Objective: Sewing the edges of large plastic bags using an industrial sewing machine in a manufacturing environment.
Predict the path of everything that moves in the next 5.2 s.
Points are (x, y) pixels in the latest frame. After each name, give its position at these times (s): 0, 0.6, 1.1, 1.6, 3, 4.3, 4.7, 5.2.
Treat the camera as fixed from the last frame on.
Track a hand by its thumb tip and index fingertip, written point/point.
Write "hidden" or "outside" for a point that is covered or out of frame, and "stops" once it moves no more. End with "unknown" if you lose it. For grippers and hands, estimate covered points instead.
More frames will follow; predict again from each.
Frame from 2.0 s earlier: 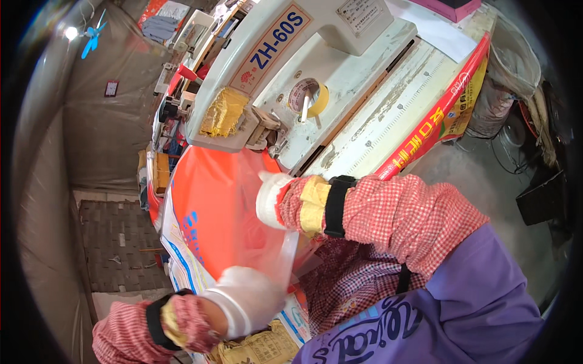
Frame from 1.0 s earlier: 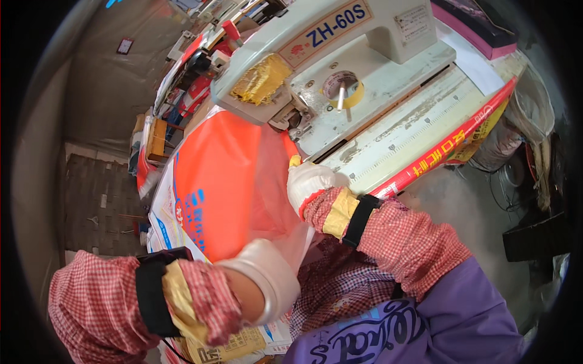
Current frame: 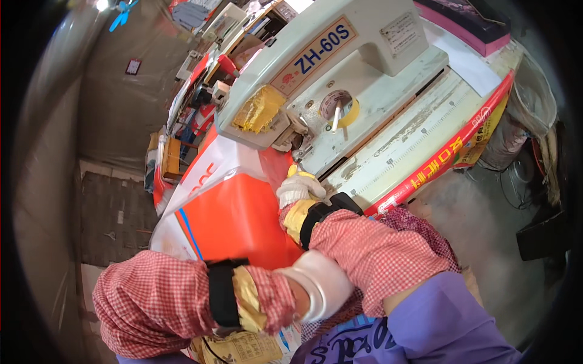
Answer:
orange and white plastic bag with clear liner: (228, 207) (235, 219) (227, 196) (230, 194) (207, 177) (198, 217) (235, 255) (221, 274)
left hand: (320, 301)/(315, 298) (318, 298)/(314, 296) (315, 285)/(313, 281) (307, 271)/(308, 265) (297, 190)/(295, 190) (211, 257)/(207, 244) (213, 299)/(210, 292) (216, 309)/(213, 301)
right hand: (301, 198)/(297, 191) (298, 196)/(296, 191) (296, 198)/(296, 194) (303, 199)/(305, 195) (302, 187)/(297, 180) (283, 155)/(278, 153) (296, 291)/(280, 294) (276, 239)/(267, 240)

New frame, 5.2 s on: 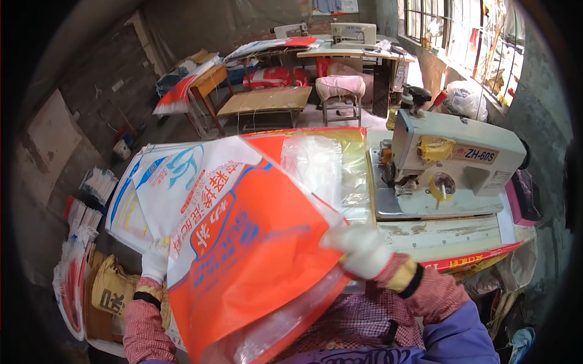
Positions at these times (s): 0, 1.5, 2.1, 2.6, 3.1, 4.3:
orange and white plastic bag with clear liner: (223, 227) (225, 239) (212, 332) (235, 328) (225, 324) (240, 333)
orange and white plastic bag with clear liner: (135, 218) (135, 218) (135, 218) (135, 218) (135, 218) (204, 207)
left hand: (163, 251)/(165, 240) (221, 316)/(226, 311) outside outside outside (263, 277)/(265, 272)
right hand: (348, 240)/(339, 236) (368, 252)/(358, 232) (291, 315)/(282, 313) (291, 303)/(282, 295) (286, 308)/(279, 293) (316, 265)/(308, 269)

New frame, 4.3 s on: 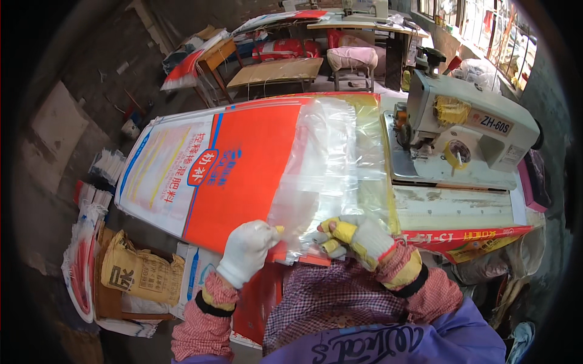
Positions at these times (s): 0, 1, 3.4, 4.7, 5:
orange and white plastic bag with clear liner: (214, 171) (213, 173) (221, 212) (260, 197) (254, 199)
left hand: (274, 238)/(275, 234) (253, 289)/(258, 286) (301, 123)/(312, 110) (369, 48)/(362, 47) (347, 40)/(342, 38)
right hand: (330, 225)/(320, 230) (308, 184)/(303, 197) (279, 189)/(274, 160) (398, 211)/(406, 187) (370, 209)/(370, 200)

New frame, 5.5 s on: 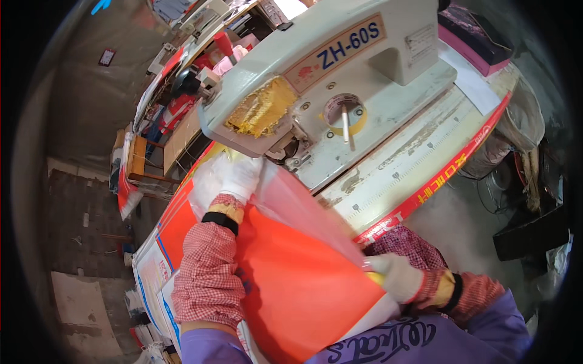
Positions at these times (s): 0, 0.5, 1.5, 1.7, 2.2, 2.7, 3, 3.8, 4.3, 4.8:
orange and white plastic bag with clear liner: (287, 278) (282, 270) (248, 236) (214, 197) (227, 207) (228, 229) (224, 243) (212, 237) (206, 227) (209, 252)
left hand: (254, 159)/(255, 154) (265, 158)/(269, 155) (231, 182)/(229, 182) (325, 224)/(318, 215) (276, 315)/(234, 302) (318, 342)/(308, 338) (336, 321)/(328, 294) (342, 318)/(339, 307) (326, 321)/(314, 312) (315, 350)/(309, 345)
right hand: (357, 280)/(350, 272) (384, 273)/(371, 253) (300, 195)/(297, 191) (300, 191)/(300, 187) (299, 197)/(294, 191) (307, 265)/(311, 257) (299, 207)/(310, 180) (304, 210)/(305, 200) (286, 191)/(294, 192) (289, 204)/(292, 202)

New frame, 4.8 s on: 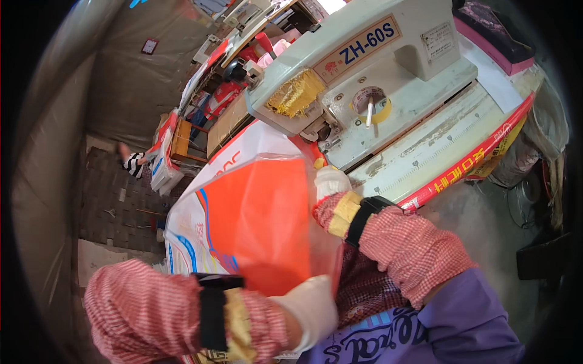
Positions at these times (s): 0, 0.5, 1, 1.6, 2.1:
orange and white plastic bag with clear liner: (241, 214) (267, 174) (241, 154) (244, 197) (275, 176)
left hand: (317, 317)/(313, 312) (252, 234)/(241, 228) (290, 229)/(282, 224) (345, 281)/(347, 272) (279, 236)/(274, 228)
right hand: (320, 184)/(323, 182) (322, 187)/(323, 185) (342, 167)/(338, 165) (322, 169)/(317, 176) (325, 173)/(324, 167)

